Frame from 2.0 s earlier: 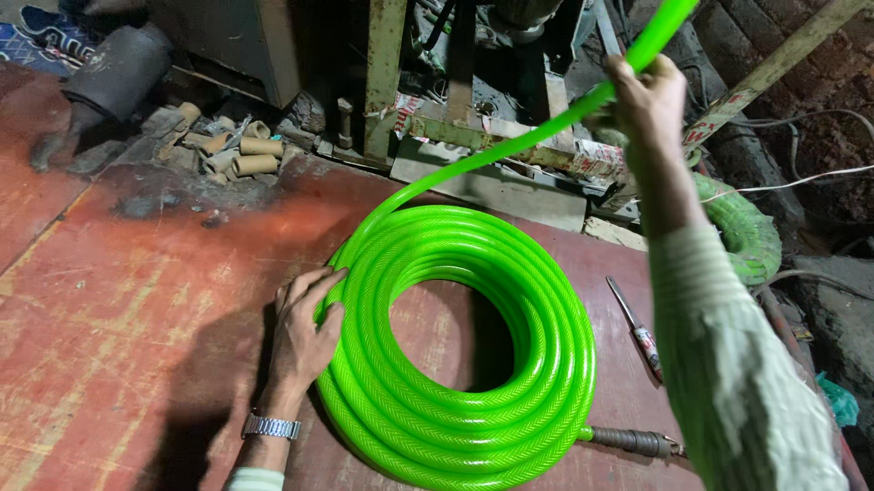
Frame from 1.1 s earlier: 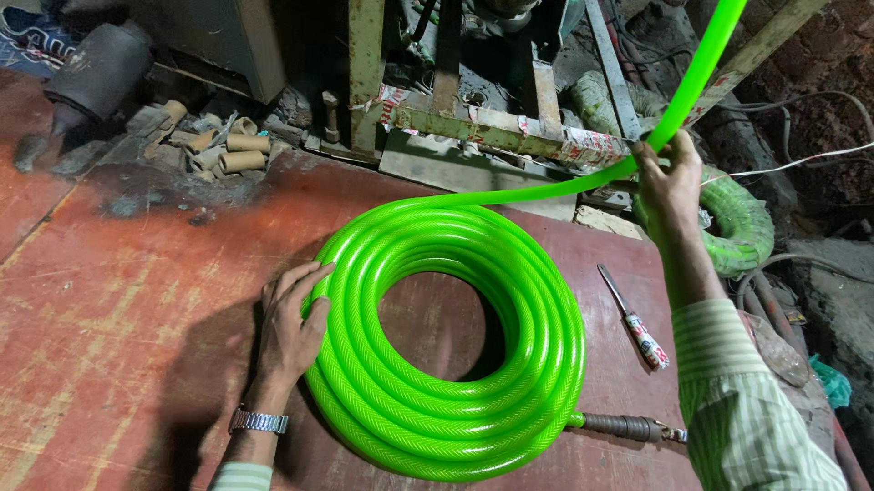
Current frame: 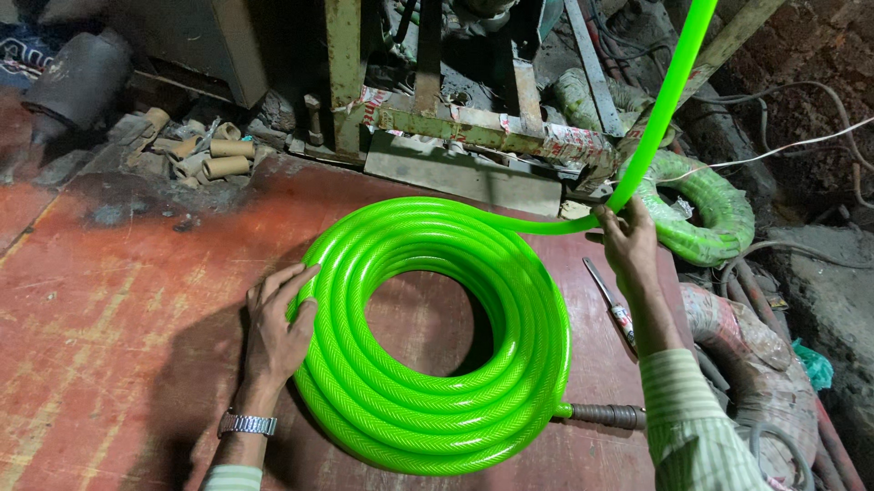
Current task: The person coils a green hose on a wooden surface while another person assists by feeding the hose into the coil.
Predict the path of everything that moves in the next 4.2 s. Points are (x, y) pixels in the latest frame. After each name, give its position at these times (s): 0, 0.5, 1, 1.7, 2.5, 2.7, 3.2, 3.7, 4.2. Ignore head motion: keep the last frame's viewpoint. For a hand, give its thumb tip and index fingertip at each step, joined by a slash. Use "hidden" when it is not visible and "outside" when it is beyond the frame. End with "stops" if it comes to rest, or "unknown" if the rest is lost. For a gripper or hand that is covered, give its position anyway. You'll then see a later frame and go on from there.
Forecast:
bright green braided hose: (429, 236) (429, 236) (428, 236) (429, 238) (434, 240) (433, 240) (443, 242) (479, 253) (483, 257)
left hand: (310, 304)/(319, 269) (310, 302)/(319, 269) (310, 302)/(317, 269) (305, 295)/(311, 267) (310, 296)/(315, 266) (312, 298)/(315, 270) (342, 293)/(353, 276) (507, 224)/(501, 189) (527, 223)/(526, 192)
right hand: (598, 207)/(606, 196) (591, 233)/(604, 226) (583, 260)/(598, 255) (564, 290)/(581, 282) (560, 308)/(576, 288) (588, 306)/(617, 280) (617, 317)/(625, 300) (522, 342)/(535, 323) (522, 357)/(521, 336)

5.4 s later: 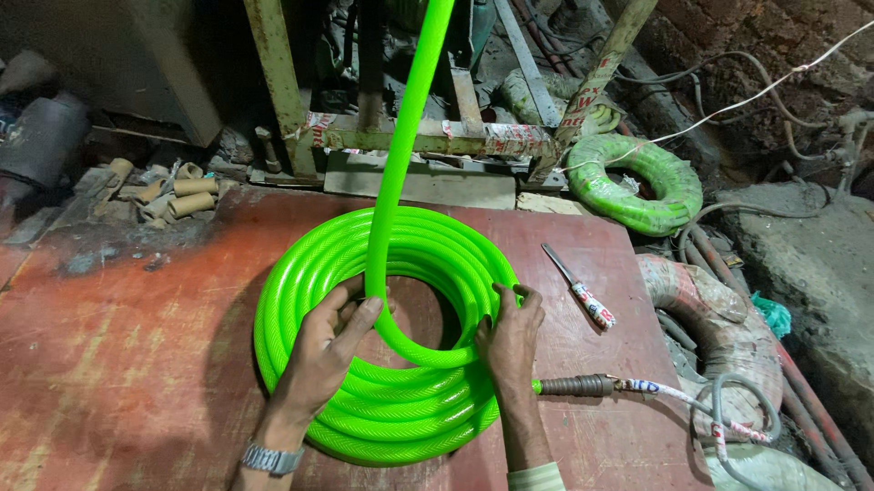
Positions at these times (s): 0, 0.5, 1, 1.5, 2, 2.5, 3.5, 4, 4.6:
bright green braided hose: (396, 243) (389, 242) (388, 243) (388, 245) (387, 245) (383, 246) stops
left hand: (377, 306)/(385, 278) (357, 332)/(360, 300) (364, 354)/(377, 333) (365, 377)/(395, 353) (364, 387)/(390, 360) (367, 386)/(386, 385) (341, 375)/(347, 348) (334, 358)/(338, 355) (306, 343)/(313, 309)
right hand: (489, 321)/(497, 286) (496, 323)/(506, 290) (511, 321)/(529, 291) (524, 323)/(535, 292) (525, 327)/(534, 300) (527, 332)/(535, 303) (527, 371)/(542, 328) (539, 341)/(557, 314) (527, 349)/(537, 324)

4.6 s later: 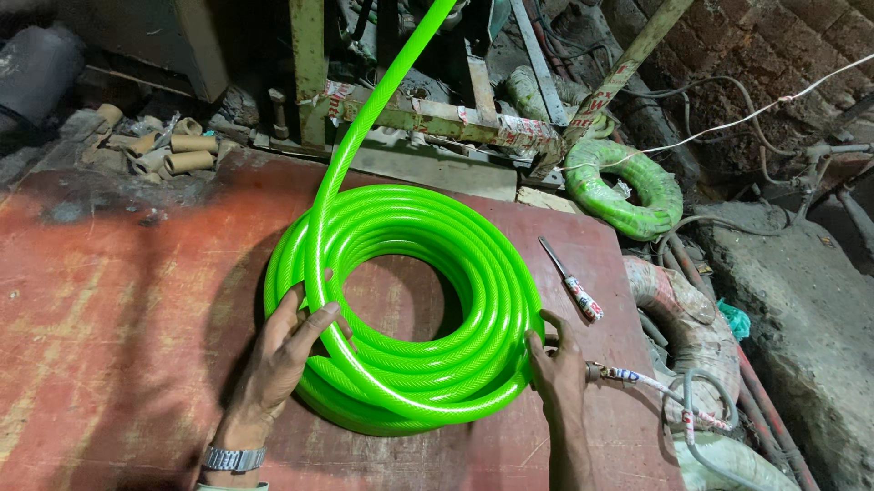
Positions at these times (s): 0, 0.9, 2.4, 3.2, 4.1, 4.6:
left hand: (332, 307)/(335, 276) (301, 300)/(284, 277) (273, 296)/(250, 271) (273, 277)/(268, 242) (271, 277)/(271, 240) (273, 277)/(281, 246)
right hand: (533, 332)/(541, 309) (512, 356)/(531, 321) (358, 426)/(331, 387) (414, 104)/(433, 74) (513, 86)/(531, 83) (534, 126)/(544, 122)

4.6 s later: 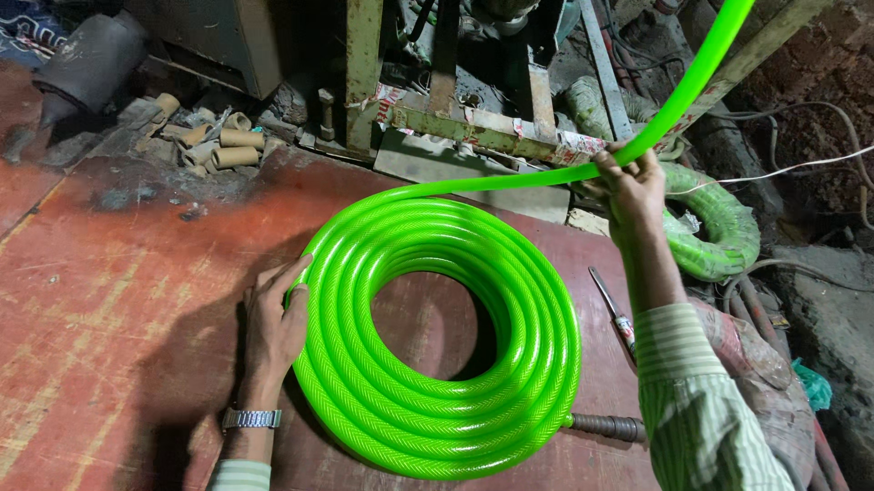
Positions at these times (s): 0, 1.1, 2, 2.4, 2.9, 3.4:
bright green braided hose: (433, 237) (436, 234) (440, 232) (438, 234) (453, 236) (466, 237)
left hand: (301, 290)/(313, 257) (299, 288)/(307, 254) (291, 276)/(295, 250) (251, 279)/(263, 265) (301, 299)/(301, 271) (305, 332)/(286, 298)
right hand: (604, 150)/(615, 146) (576, 216)/(585, 209) (559, 264)/(567, 255) (563, 268)/(567, 256) (571, 281)/(567, 264) (590, 286)/(578, 268)

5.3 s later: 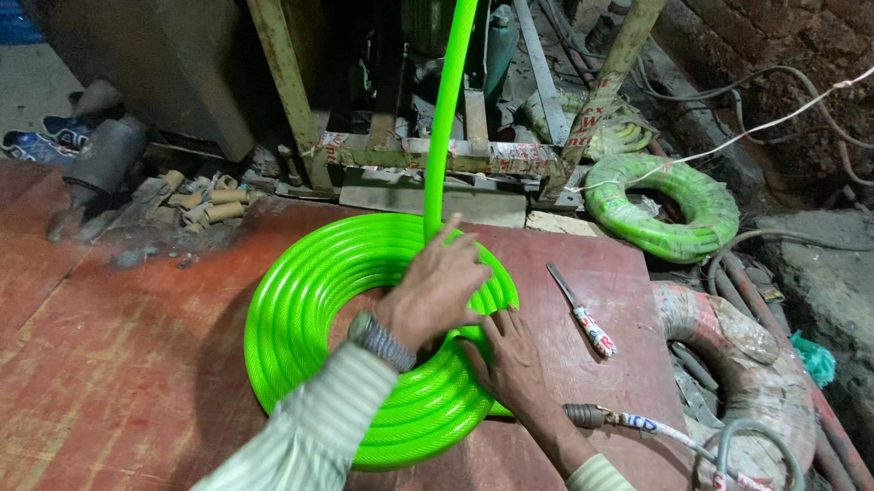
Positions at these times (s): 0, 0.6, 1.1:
bright green braided hose: (386, 251) (431, 255) (397, 255)
left hand: (484, 317)/(497, 273) (416, 267)/(409, 274) (532, 273)/(487, 255)
right hand: (465, 342)/(479, 327) (477, 310)/(474, 278) (489, 295)/(492, 268)

